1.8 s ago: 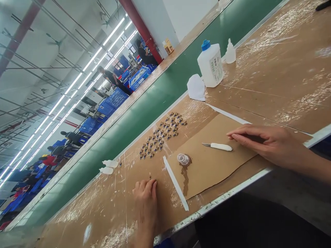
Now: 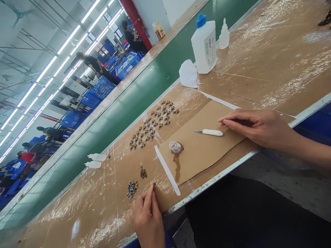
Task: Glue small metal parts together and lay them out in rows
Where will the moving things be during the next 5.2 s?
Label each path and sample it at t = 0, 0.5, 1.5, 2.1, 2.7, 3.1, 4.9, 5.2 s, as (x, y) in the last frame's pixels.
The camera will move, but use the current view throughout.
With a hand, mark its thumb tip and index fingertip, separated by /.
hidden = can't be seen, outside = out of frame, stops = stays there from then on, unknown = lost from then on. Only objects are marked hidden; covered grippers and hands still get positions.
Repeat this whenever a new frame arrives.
small black and gold metal stud: hidden hidden hidden (128, 182) (146, 166) (166, 148) (151, 186) (152, 185)
right hand: (227, 122)/(221, 125) (227, 122)/(221, 125) (226, 123)/(220, 125) (228, 123)/(222, 125) (231, 120)/(223, 123) (230, 118)/(222, 121) (232, 118)/(225, 122) (233, 119)/(227, 122)

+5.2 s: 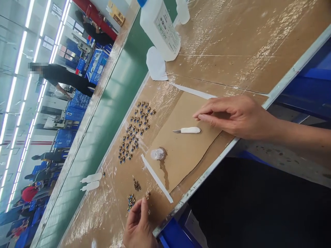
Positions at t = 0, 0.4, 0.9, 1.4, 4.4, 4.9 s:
small dark round metal base: (149, 194) (149, 194) (149, 194) (149, 194) (188, 243) (174, 239)
small black and gold metal stud: (147, 198) (147, 196) (147, 196) (147, 195) (185, 244) (172, 239)
right hand: (201, 118)/(197, 121) (201, 118)/(196, 122) (200, 118)/(197, 122) (200, 118)/(196, 120) (196, 246)/(191, 236) (193, 236)/(184, 219)

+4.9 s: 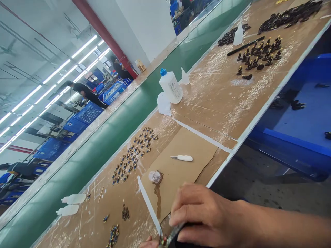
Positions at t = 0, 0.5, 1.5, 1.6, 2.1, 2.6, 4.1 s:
small dark round metal base: (165, 240) (151, 147) hidden hidden hidden hidden hidden
small black and gold metal stud: (163, 242) (150, 147) hidden hidden hidden hidden hidden
right hand: (180, 239)/(174, 228) (188, 152)/(183, 156) (188, 156)/(185, 158) (188, 156)/(184, 157) (190, 156)/(184, 157) (188, 160)/(185, 158) (187, 160)/(184, 159)

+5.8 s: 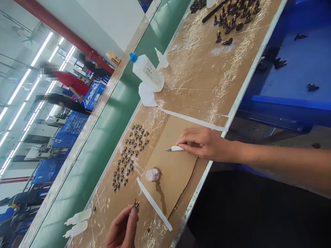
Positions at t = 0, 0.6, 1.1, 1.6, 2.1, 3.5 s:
small black and gold metal stud: (128, 209) (145, 175) (146, 175) (146, 174) hidden (146, 234)

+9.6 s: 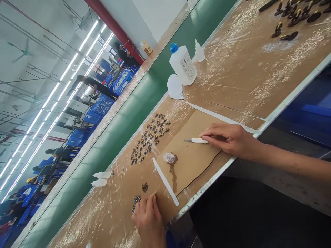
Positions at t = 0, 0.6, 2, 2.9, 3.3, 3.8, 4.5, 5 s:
left hand: (153, 198)/(155, 196) (153, 203)/(153, 196) (156, 204)/(155, 196) (155, 203)/(154, 194) (154, 200)/(153, 191) (155, 201)/(154, 191) (133, 215)/(134, 213) (134, 212)/(135, 208)

